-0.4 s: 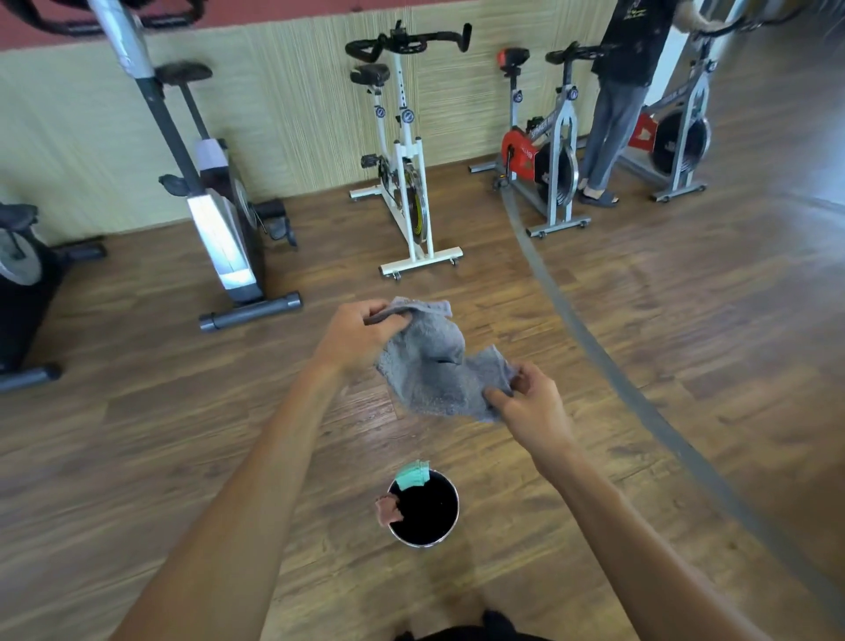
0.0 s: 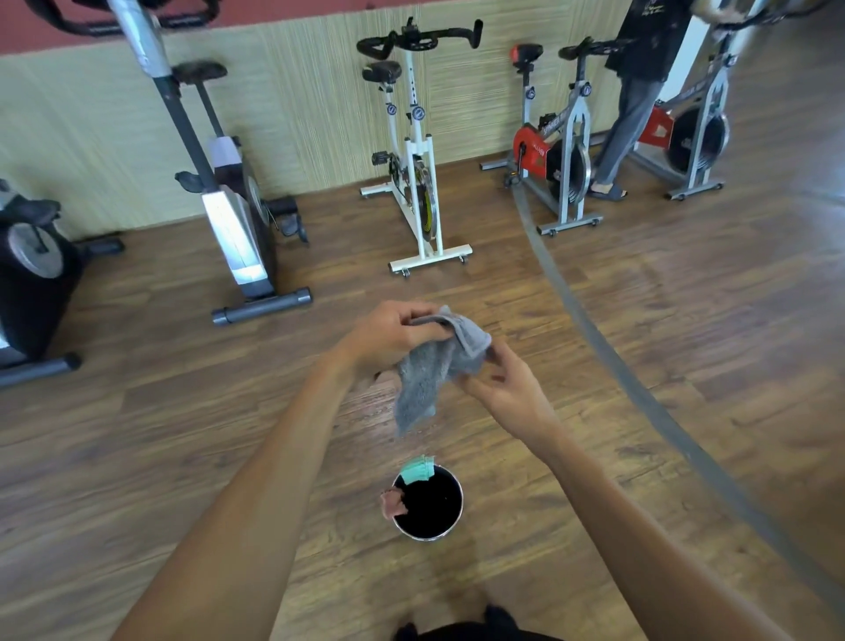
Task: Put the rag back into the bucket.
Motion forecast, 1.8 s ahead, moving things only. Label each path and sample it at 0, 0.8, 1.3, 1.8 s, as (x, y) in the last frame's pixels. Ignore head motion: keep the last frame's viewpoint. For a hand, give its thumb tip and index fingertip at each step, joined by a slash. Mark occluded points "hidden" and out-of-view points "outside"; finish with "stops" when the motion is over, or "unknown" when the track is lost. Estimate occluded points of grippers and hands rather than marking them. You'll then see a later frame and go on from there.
gray rag: (434, 359) (435, 464) (441, 527) (432, 517)
left hand: (449, 330)/(458, 329) (410, 491)/(407, 473) (423, 531)/(425, 525) (415, 512)/(407, 506)
right hand: (452, 377)/(463, 348) (464, 451)/(450, 444) (459, 505)/(454, 511) (438, 495)/(439, 487)

